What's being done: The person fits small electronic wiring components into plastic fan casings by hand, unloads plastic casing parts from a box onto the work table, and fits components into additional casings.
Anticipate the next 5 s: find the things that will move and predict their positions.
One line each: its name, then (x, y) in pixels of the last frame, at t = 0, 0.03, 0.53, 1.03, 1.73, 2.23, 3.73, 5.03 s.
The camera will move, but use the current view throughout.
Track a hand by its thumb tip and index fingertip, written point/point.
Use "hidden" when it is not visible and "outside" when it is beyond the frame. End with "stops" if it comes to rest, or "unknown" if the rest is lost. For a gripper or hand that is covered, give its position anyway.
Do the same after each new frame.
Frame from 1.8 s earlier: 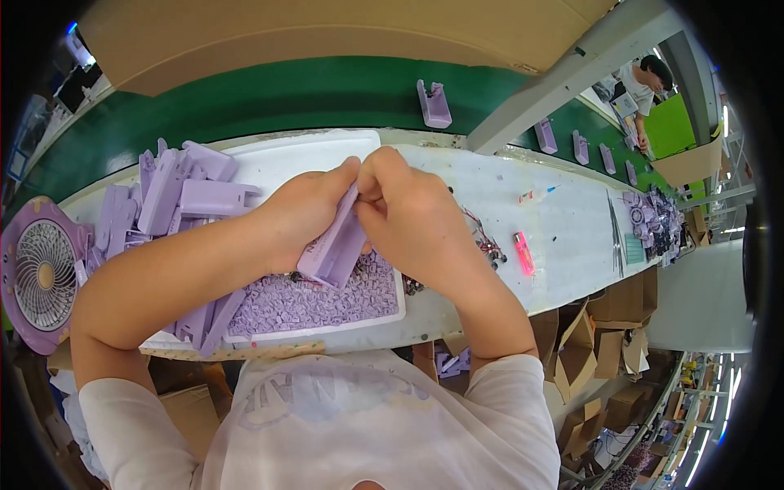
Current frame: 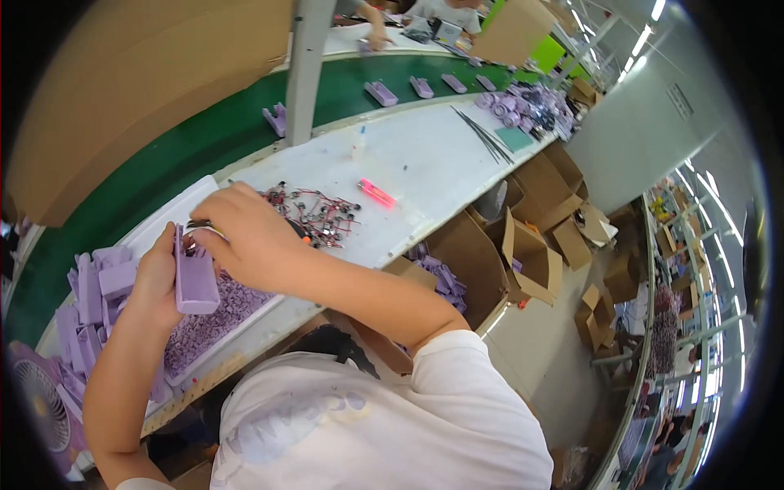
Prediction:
purple plastic fan casing: (195, 274) (192, 275) (181, 159) (191, 142) (174, 144) stops
purple plastic fan casing: (88, 292) (88, 292) (88, 292) (88, 292) (88, 292) (92, 289) (100, 410) (171, 339)
purple plastic fan casing: hidden hidden hidden hidden hidden hidden (104, 238) (151, 250)
left hand: (174, 227)/(199, 233) (169, 227)/(195, 232) (111, 344)/(114, 315) (107, 396)/(90, 385) (108, 393)/(87, 384) (81, 414)/(60, 398) (84, 409)/(107, 393) (150, 320)/(176, 317)
right hand: (201, 240)/(201, 218) (197, 261)/(196, 239) (192, 190)/(195, 183) (195, 176)/(195, 164) (118, 258)/(93, 248) (111, 272)/(97, 265) (108, 232)/(114, 220) (188, 272)/(186, 268)

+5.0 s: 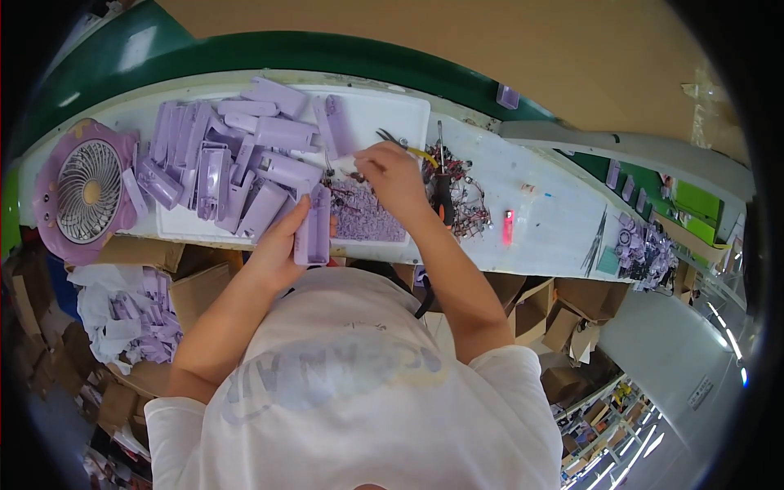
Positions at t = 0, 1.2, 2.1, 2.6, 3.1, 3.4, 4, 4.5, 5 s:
purple plastic fan casing: (312, 225) (322, 245) (355, 238) (356, 230) (361, 223) (360, 225) (367, 227) (366, 237) (360, 240)
small wired electronic component: (356, 159) (337, 215) (376, 210) (374, 201) (380, 190) (380, 190) (381, 200) (378, 202) (376, 204)
left hand: (301, 197)/(325, 206) (305, 197)/(342, 217) (352, 189)/(380, 212) (350, 186)/(378, 205) (360, 178)/(380, 199) (359, 178)/(381, 196) (362, 185)/(388, 202) (365, 194)/(382, 218) (356, 195)/(378, 213)
right hand: (358, 173)/(357, 165) (339, 220)/(343, 210) (375, 214)/(379, 202) (370, 210)/(376, 197) (377, 201)/(387, 187) (377, 200)/(389, 188) (378, 208)/(388, 196) (382, 214)/(384, 189) (372, 219)/(373, 197)

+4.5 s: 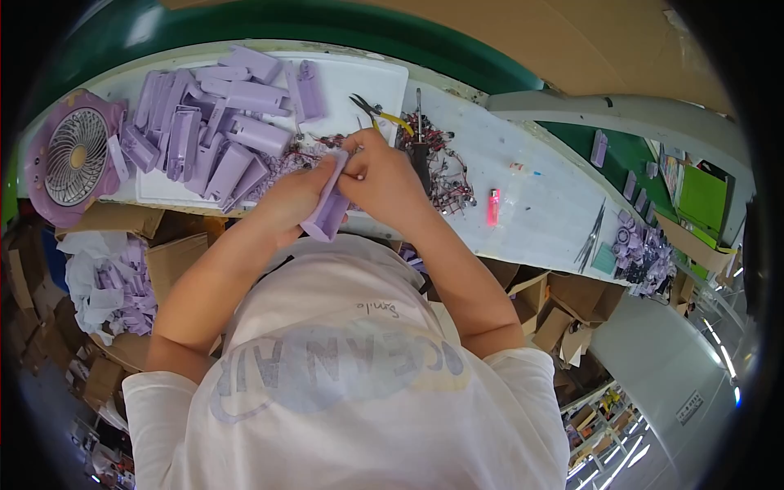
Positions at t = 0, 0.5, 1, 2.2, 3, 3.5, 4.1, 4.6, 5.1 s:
purple plastic fan casing: (327, 200) (322, 203) (322, 196) (267, 203) (380, 180) (307, 179) (275, 226) (307, 210) (333, 191)
small wired electronic component: (342, 164) (340, 166) (337, 169) (263, 202) (322, 183) (272, 179) (283, 212) (318, 204) hidden
left hand: (329, 155)/(348, 183) (320, 157)/(344, 178) (317, 154)/(344, 174) (237, 171)/(286, 197) (316, 147)/(316, 205) (251, 179)/(295, 152) (247, 191)/(311, 193) (301, 183)/(339, 203) (315, 163)/(346, 180)
right hand: (346, 177)/(349, 151) (336, 183)/(338, 159) (336, 177)/(339, 145) (340, 271)/(345, 261) (302, 247)/(306, 237) (333, 246)/(337, 239) (375, 239)/(378, 233) (393, 261)/(394, 254) (334, 193)/(334, 185)

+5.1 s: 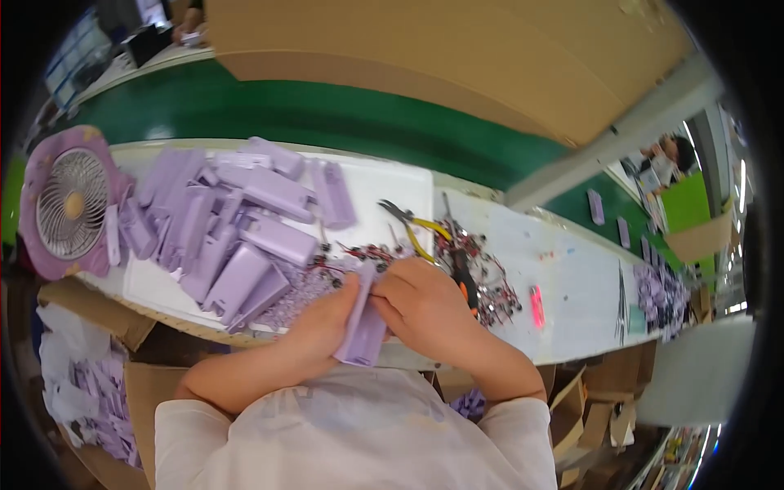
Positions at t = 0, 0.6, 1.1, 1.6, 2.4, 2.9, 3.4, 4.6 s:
purple plastic fan casing: (363, 318) (357, 310) (423, 215) (464, 146) (495, 156) stops
purple plastic fan casing: hidden hidden hidden hidden hidden hidden (158, 301) (317, 331)
left hand: (349, 272)/(383, 295) (339, 269)/(373, 287) (352, 274)/(381, 283) (190, 221)/(160, 187) (200, 268)/(173, 222) (165, 268)/(153, 255) (149, 297)/(167, 273) (299, 294)/(332, 286)
right hand: (377, 305)/(377, 293) (377, 303)/(376, 278) (426, 259)/(431, 250) (465, 168)/(470, 156) (495, 200)/(499, 196) (489, 202)/(491, 199) (515, 208)/(514, 206) (505, 223)/(508, 218)

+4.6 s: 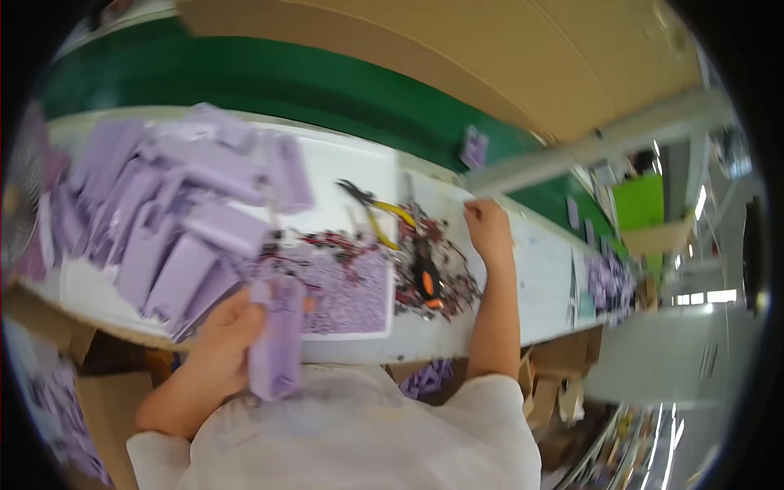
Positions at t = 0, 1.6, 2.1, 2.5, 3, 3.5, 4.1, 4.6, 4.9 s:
purple plastic fan casing: (277, 339) (293, 312) (330, 247) (335, 251) hidden hidden hidden hidden hidden
left hand: (255, 301)/(288, 284) (267, 257)/(314, 272) (228, 352)/(254, 330) (63, 380)/(60, 379) (104, 403)/(92, 401) (115, 404)/(102, 402) (119, 446)/(113, 456) (98, 380)/(92, 381) (100, 392)/(105, 400)
right hand: (467, 211)/(469, 206) (341, 332)/(331, 296) (347, 303)/(350, 290) (355, 292)/(358, 275) (284, 271)/(286, 269) (112, 376)/(101, 368) (82, 375)/(81, 366) (53, 348)/(47, 344) (58, 354)/(55, 355)

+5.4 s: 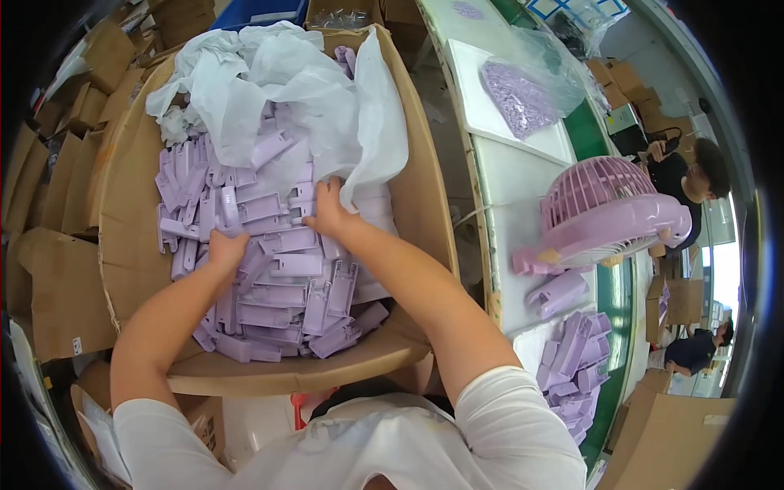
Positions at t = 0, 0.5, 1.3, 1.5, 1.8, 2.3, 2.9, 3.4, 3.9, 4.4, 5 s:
bunch of purple casings: hidden (287, 316) (300, 320) (297, 329) (298, 331) (299, 339) (287, 336) (246, 315) (251, 275) (712, 309) (617, 256)
left hand: (246, 231)/(228, 234) (257, 270)/(260, 286) (281, 314)/(258, 304) (277, 316)/(255, 322) (284, 306)/(278, 322) (295, 304)/(306, 333) (287, 296)/(310, 325) (247, 268)/(276, 282) (199, 235)/(250, 226) (727, 303)/(718, 247) (648, 251)/(642, 226)
right hand: (311, 218)/(328, 180) (290, 248)/(315, 229) (318, 304)/(327, 295) (303, 306)/(316, 301) (301, 315)/(311, 323) (303, 308)/(301, 332) (282, 296)/(277, 320) (243, 273)/(236, 282) (240, 270)/(262, 229) (719, 323)/(716, 295) (640, 260)/(625, 264)

